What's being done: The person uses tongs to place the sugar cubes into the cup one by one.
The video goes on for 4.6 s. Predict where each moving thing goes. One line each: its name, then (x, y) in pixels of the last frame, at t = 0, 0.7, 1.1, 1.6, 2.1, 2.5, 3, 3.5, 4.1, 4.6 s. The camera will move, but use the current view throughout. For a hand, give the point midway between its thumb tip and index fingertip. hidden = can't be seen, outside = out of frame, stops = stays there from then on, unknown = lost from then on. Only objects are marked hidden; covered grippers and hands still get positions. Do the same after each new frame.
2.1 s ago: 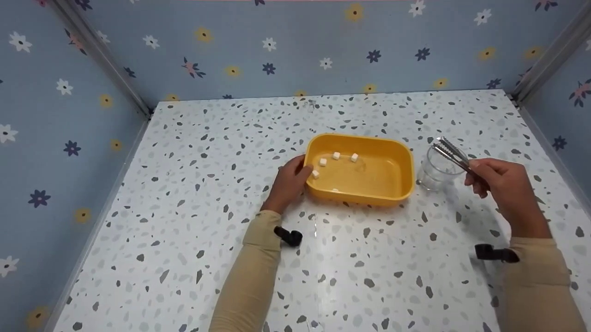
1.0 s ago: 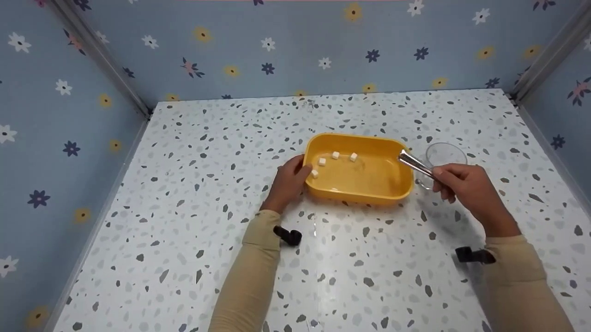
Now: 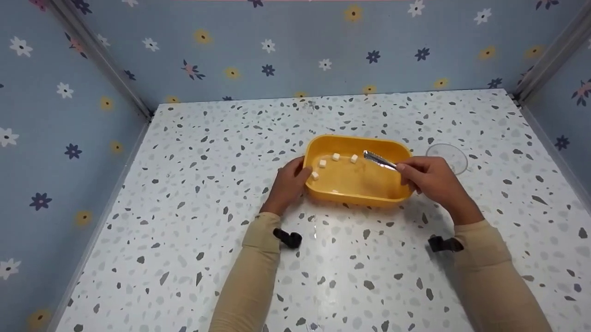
metal tongs: (384, 162) (380, 160) (379, 159) (375, 157) (368, 158) (368, 158) (366, 160) (366, 166) stops
right hand: (390, 166) (384, 162) (383, 162) (379, 158) (371, 159) (371, 161) (369, 162) (365, 166) (367, 174) (367, 172)

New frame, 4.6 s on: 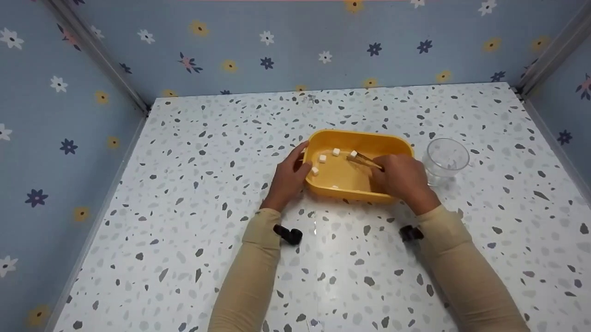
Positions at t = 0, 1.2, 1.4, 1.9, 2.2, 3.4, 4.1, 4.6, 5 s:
metal tongs: (367, 161) (366, 159) (366, 159) (366, 158) (366, 157) (376, 153) (384, 156) (390, 158) (404, 151)
white sugar cube: (354, 153) (352, 152) (352, 152) (352, 149) (352, 148) (362, 143) (372, 146) (378, 146) (390, 138)
right hand: (368, 167) (368, 164) (369, 163) (368, 160) (369, 159) (379, 154) (387, 159) (393, 161) (407, 154)

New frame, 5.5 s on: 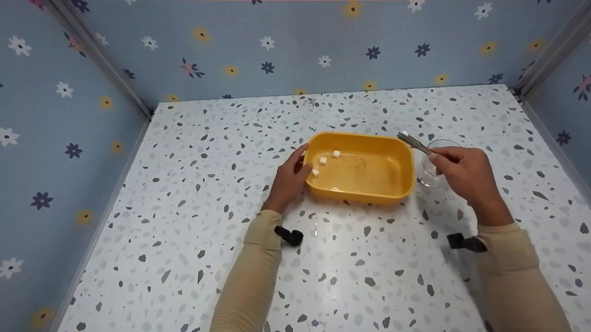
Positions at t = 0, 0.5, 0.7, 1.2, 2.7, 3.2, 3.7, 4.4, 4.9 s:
metal tongs: (418, 146) (440, 141) (442, 141) (442, 144) (450, 157) (453, 156) (452, 156) (453, 153) (447, 150)
white sugar cube: (404, 134) (426, 128) (427, 129) (429, 133) (434, 149) hidden hidden hidden hidden
right hand: (422, 149) (444, 145) (447, 146) (450, 148) (459, 159) (461, 159) (462, 159) (461, 157) (453, 154)

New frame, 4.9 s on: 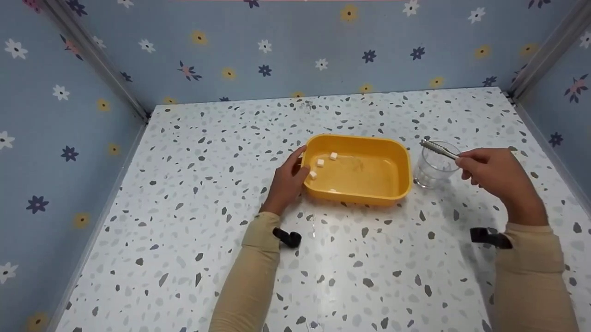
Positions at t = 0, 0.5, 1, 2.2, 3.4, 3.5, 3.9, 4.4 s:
metal tongs: (442, 151) (434, 151) (421, 152) (403, 158) (367, 166) (363, 167) (349, 171) (338, 172)
right hand: (449, 156) (439, 155) (426, 157) (409, 163) (372, 168) (369, 169) (353, 174) (343, 175)

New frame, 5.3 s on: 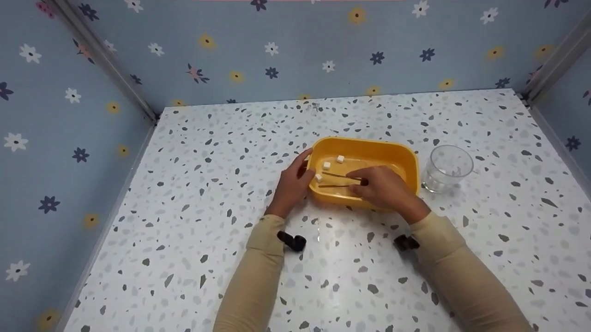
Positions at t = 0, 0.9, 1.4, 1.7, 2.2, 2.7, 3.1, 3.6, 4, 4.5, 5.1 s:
metal tongs: (342, 182) (339, 180) (339, 179) (339, 178) (339, 179) (340, 177) (340, 176) (341, 173) (342, 170) stops
white sugar cube: (319, 177) (319, 177) (319, 175) (320, 176) (321, 177) (321, 175) (321, 172) (322, 170) (323, 165) stops

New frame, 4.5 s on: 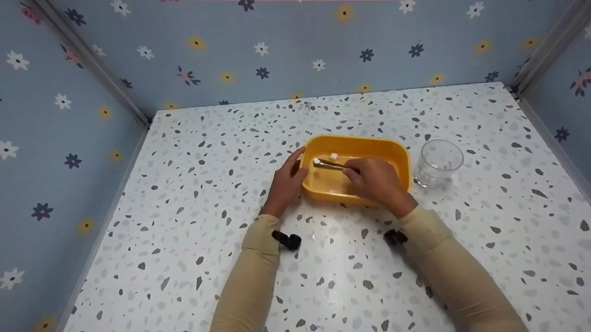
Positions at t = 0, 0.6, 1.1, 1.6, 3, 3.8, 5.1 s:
metal tongs: (334, 166) (335, 164) (334, 164) (339, 160) (363, 161) (379, 150) (401, 137)
white sugar cube: (317, 161) (317, 160) (316, 160) (320, 155) (344, 153) (360, 140) (385, 127)
right hand: (337, 168) (337, 168) (337, 166) (341, 162) (368, 164) (384, 151) (410, 141)

